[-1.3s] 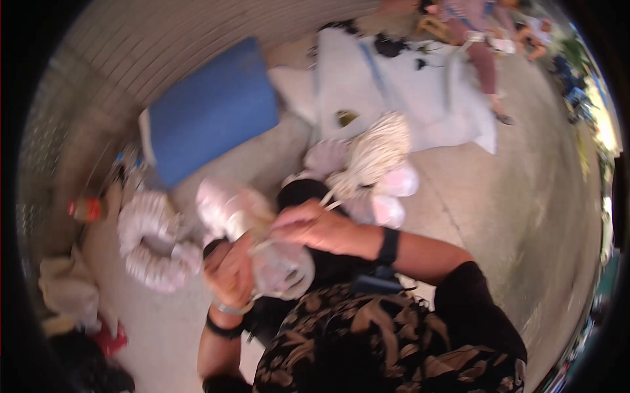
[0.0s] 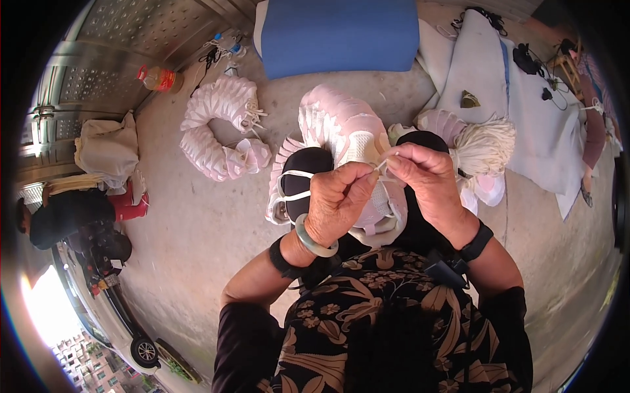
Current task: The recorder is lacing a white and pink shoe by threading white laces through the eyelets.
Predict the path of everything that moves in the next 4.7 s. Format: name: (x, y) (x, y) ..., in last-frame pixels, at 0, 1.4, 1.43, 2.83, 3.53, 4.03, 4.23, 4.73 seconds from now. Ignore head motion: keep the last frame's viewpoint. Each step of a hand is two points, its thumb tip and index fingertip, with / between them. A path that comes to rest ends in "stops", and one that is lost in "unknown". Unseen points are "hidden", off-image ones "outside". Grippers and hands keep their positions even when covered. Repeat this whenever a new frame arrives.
white and pink shoe upper: (370, 185) (359, 191) (359, 191) (364, 189) (382, 184) (370, 190) (370, 190) (388, 195)
white shoelace: (382, 165) (449, 212) (451, 213) (377, 214) (387, 206) (378, 206) (378, 208) (433, 281)
left hand: (372, 178)/(376, 175) (392, 267)/(397, 254) (390, 267)/(392, 258) (405, 298)/(414, 292) (430, 289)/(430, 280) (425, 309)/(424, 296) (417, 314)/(417, 301) (390, 315)/(408, 305)
right hand: (389, 163)/(383, 158) (556, 117)/(547, 111) (561, 117)/(553, 111) (395, 213)/(409, 167) (412, 209)/(406, 166) (417, 185)/(406, 174) (391, 191)/(374, 182) (396, 223)/(384, 212)

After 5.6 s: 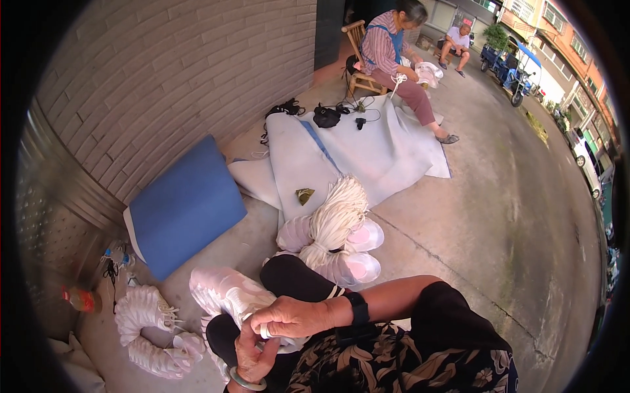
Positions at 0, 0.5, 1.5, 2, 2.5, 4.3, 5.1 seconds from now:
white shoelace: (264, 330) (275, 355) (257, 315) (249, 318) (268, 310) (252, 316) (249, 320)
left hand: (274, 336)/(261, 316) (288, 375)/(275, 368) (246, 343)/(239, 326) (227, 371)/(227, 368) outside (231, 339)/(232, 335) (234, 331)/(233, 329)
right hand: (261, 333)/(254, 330) (312, 341)/(293, 348) (295, 305)/(279, 302) (344, 263)/(337, 262) (428, 203)/(426, 200) (264, 302)/(265, 301) (264, 308)/(261, 302)

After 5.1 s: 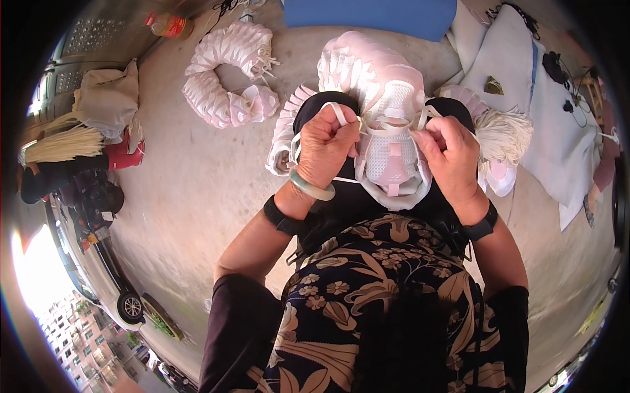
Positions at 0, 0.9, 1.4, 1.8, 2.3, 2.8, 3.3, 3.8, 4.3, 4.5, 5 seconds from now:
white shoelace: (388, 130) (381, 117) (390, 118) (370, 116) (377, 117) (380, 114) (402, 128) (392, 129) (390, 129) (393, 134) (399, 135)
left hand: (356, 124)/(357, 121) (363, 118)/(365, 113) (375, 145)/(360, 118) (370, 150)/(364, 119) (365, 144)/(373, 118) (367, 141)/(375, 116) (368, 149)/(366, 133) (358, 118)/(364, 105) (339, 126)/(336, 146) (350, 139)/(345, 155) (377, 147)/(381, 124)
right hand: (417, 135)/(424, 128) (393, 151)/(391, 125) (397, 147)/(394, 128) (383, 143)/(386, 136) (381, 139)/(383, 130) (388, 135)/(386, 130) (507, 232)/(508, 236) (461, 188)/(461, 173) (433, 172)/(434, 162) (447, 182)/(449, 183) (483, 227)/(484, 227)

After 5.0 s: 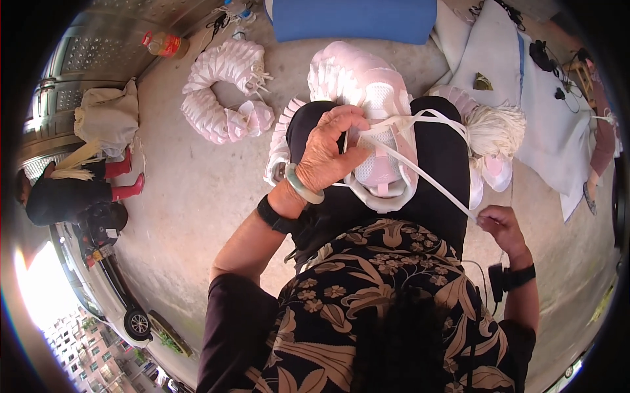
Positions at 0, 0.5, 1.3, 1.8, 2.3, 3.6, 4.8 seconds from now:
white shoelace: (386, 138) (389, 120) (401, 124) (357, 142) (382, 134) (369, 144) (383, 138)
left hand: (364, 151)/(366, 128) (372, 143)/(378, 129) (372, 151)/(371, 151) (198, 200)/(197, 200) (361, 162)/(366, 133) (308, 163)/(308, 166) (387, 319)/(411, 306)
right hand: (478, 221)/(480, 220) (388, 173)/(403, 124) (404, 164)/(406, 128) (407, 147)/(421, 118) (406, 128)/(405, 116) (393, 137)/(403, 140) (395, 153)/(393, 149)

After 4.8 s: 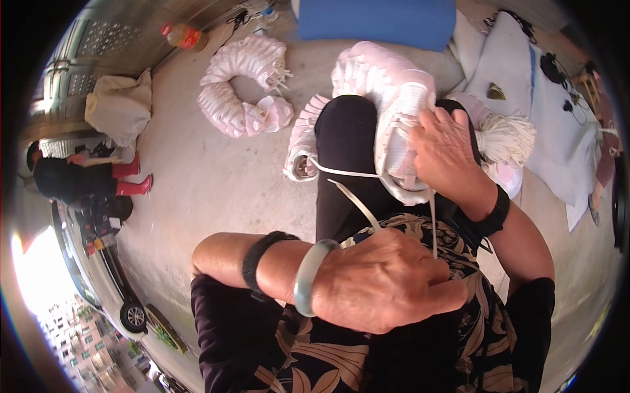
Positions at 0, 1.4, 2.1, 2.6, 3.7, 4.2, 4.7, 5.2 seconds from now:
white shoelace: (411, 133) (409, 131) (397, 135) (391, 138) (400, 137) (401, 138) (405, 137) (394, 124)
left hand: (425, 301)/(452, 285) (192, 150)/(191, 145) (174, 163)/(173, 161) (258, 175)/(253, 192) (372, 137)/(377, 141) (372, 139)/(375, 146) (379, 130)/(381, 143) (383, 128)/(384, 144)
right hand: (424, 147)/(421, 143) (561, 139)/(562, 107) (558, 217)/(557, 205) (519, 213)/(517, 212) (442, 142)/(441, 140) (439, 142)/(442, 142) (435, 149)/(442, 143) (412, 160)/(408, 139)

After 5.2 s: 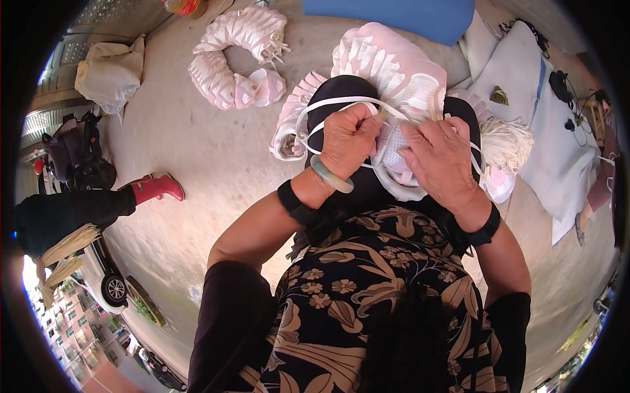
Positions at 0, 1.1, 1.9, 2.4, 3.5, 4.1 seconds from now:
white shoelace: (392, 111) (392, 109) (400, 116) (408, 126) (395, 125) (406, 133)
left hand: (381, 115)/(380, 132) (386, 143)/(380, 118) (378, 134)/(385, 119) (367, 121)/(367, 102) (363, 110)/(360, 125) (385, 107)/(384, 106)
right hand: (408, 154)/(407, 131) (400, 139)/(401, 133) (427, 161)/(424, 155) (493, 229)/(493, 230) (446, 179)/(449, 173) (504, 225)/(506, 228)

